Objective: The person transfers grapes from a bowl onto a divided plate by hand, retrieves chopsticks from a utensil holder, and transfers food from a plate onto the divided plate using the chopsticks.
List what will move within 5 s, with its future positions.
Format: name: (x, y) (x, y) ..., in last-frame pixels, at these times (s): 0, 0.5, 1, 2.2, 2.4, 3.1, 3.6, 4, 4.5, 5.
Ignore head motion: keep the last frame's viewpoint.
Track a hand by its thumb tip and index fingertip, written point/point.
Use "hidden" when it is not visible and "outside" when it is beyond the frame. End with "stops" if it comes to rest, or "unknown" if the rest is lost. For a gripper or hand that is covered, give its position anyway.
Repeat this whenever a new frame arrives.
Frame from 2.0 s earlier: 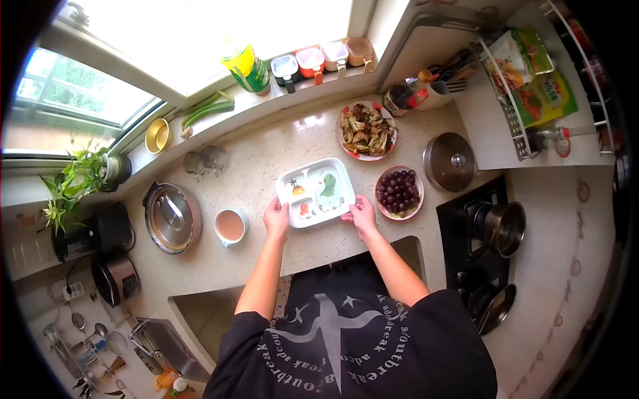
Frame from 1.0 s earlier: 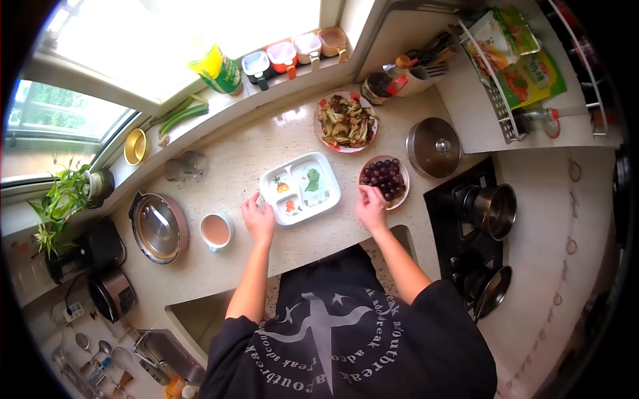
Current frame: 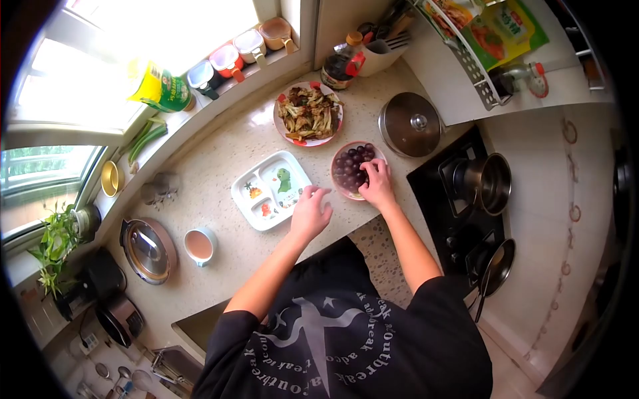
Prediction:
handful of dark grapes: hidden (359, 171) (361, 171) (296, 186) (284, 185) stops
left hand: (327, 206)/(328, 190) (353, 186)/(353, 160) (359, 179)/(352, 158) (298, 193)/(293, 177) (286, 193)/(280, 175) (274, 207)/(269, 190) (334, 193)/(331, 177) (368, 167)/(369, 146) (361, 163)/(364, 153) (362, 184)/(363, 173)
right hand: (366, 183)/(364, 168) (369, 178)/(366, 164) (366, 178)/(366, 166) (302, 191)/(297, 177) (291, 192)/(287, 177) (351, 198)/(348, 186) (373, 182)/(376, 164) (371, 187)/(371, 168) (369, 189)/(372, 171) (373, 187)/(371, 173)

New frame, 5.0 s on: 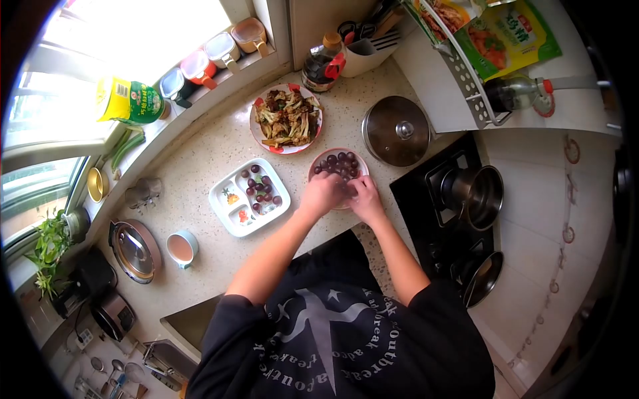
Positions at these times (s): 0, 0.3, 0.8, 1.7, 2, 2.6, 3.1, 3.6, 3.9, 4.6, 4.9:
handful of dark grapes: hidden hidden (284, 198) (259, 202) hidden hidden hidden hidden hidden hidden hidden
handful of dark grapes: hidden hidden hidden (345, 163) (348, 163) (303, 177) (254, 189) hidden hidden hidden hidden
left hand: (339, 195)/(340, 183) (340, 197)/(339, 186) (293, 197)/(287, 195) (253, 219)/(247, 206) (263, 215)/(256, 201) (245, 218)/(240, 210) (234, 227)/(231, 220) (231, 235)/(222, 223) (231, 234)/(223, 223) (251, 213)/(247, 198) (255, 208)/(249, 202)
right hand: (351, 198)/(349, 184) (362, 188)/(357, 175) (343, 170)/(340, 158) (344, 166)/(348, 155) (345, 167)/(350, 155) (299, 181)/(301, 171) (259, 198)/(251, 180) (255, 204)/(244, 178) (263, 221)/(251, 201) (287, 220)/(279, 206) (333, 199)/(331, 186)

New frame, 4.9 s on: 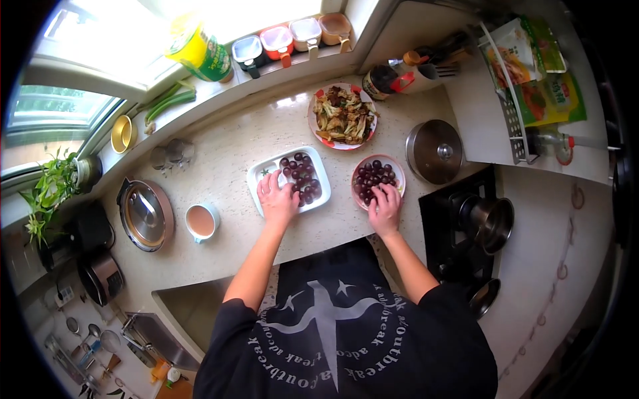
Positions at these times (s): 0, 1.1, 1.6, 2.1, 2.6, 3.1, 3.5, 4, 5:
a few dark grapes: hidden (388, 180) (395, 192) (359, 188) (294, 192) hidden hidden hidden hidden
left hand: (296, 195)/(291, 187) (290, 190)/(290, 183) (285, 204)/(285, 197) (285, 206)/(284, 198) (264, 220)/(262, 213) (254, 227)/(252, 220) (252, 227)/(249, 220) (252, 226)/(249, 220) (264, 210)/(258, 200)
right hand: (374, 200)/(375, 188) (384, 183)/(388, 174) (394, 190)/(393, 185) (357, 191)/(357, 183) (295, 195)/(294, 186) (300, 186)/(291, 176) (307, 197)/(296, 183) (291, 198)/(286, 169) (320, 193)/(332, 174)

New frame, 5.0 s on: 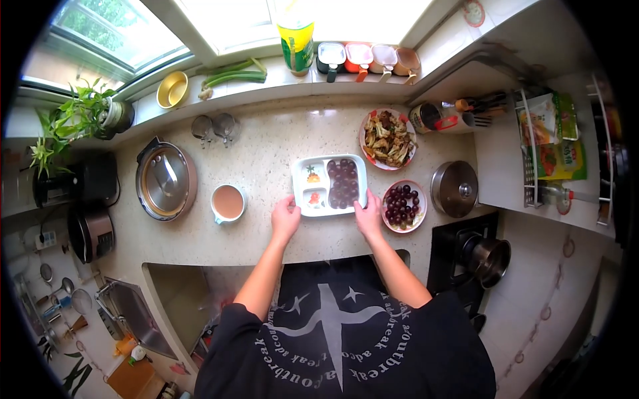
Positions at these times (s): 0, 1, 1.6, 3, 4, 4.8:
left hand: (297, 207)/(292, 196) (215, 312)/(213, 305) (203, 359)/(198, 355) unknown
right hand: (354, 202)/(368, 189) (266, 268)/(256, 260) (197, 312)/(198, 308) unknown

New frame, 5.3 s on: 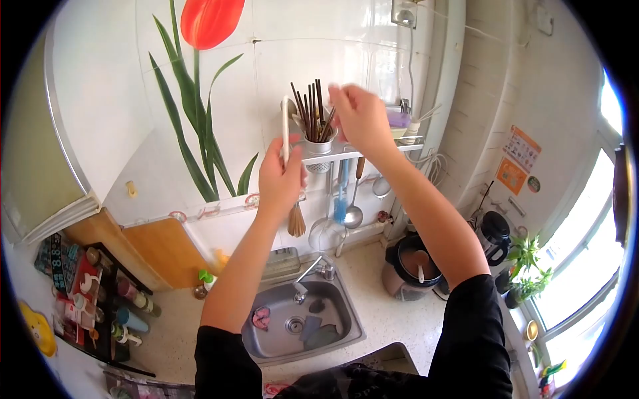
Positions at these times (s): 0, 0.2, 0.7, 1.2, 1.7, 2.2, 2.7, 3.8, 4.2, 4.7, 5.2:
white training chopsticks with teal hinge: (286, 130) (272, 178) (266, 232) (271, 240) (326, 263) (432, 357) outside (483, 381) (490, 381) outside hidden
small spoon with purple handle: hidden hidden (336, 126) (337, 88) (405, 240) (430, 367) outside outside outside (488, 398) (488, 398)
left hand: (301, 149)/(301, 142) (286, 192)/(292, 188) (278, 246)/(285, 241) (281, 251)/(288, 249) (333, 276)/(338, 271) (430, 371)/(433, 364) outside (484, 387)/(480, 390) (492, 384)/(488, 390) outside unknown
right hand: (325, 96)/(331, 105) (341, 139)/(343, 137) (334, 130)/(337, 127) (349, 72)/(352, 73) (429, 219)/(427, 218) (454, 353)/(451, 354) outside outside outside outside unknown

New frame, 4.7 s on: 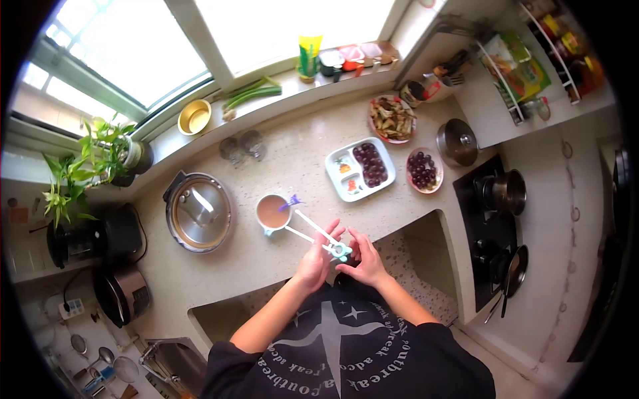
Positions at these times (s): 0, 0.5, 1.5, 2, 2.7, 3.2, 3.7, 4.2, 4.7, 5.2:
white training chopsticks with teal hinge: (318, 235) (428, 222) (428, 129) (401, 106) (405, 106) (357, 150) (407, 116) (398, 114) (389, 134) (371, 150)
piece of stir-fried vegetable: hidden hidden hidden hidden (385, 117) (340, 160) stops
piece of stir-fried vegetable: hidden hidden hidden hidden hidden hidden hidden hidden (369, 132) (352, 144)
left hand: (317, 230)/(337, 221) (424, 218)/(430, 214) (340, 198)/(333, 193) (337, 193)/(332, 187) stops
right hand: (336, 266)/(349, 229) (432, 230)/(440, 220) (432, 135)/(435, 129) (400, 108)/(403, 104) (410, 102)/(410, 105) (358, 148)/(361, 149) (409, 123)/(410, 116) (395, 118)/(398, 115) (394, 130)/(394, 133) (372, 148)/(373, 152)

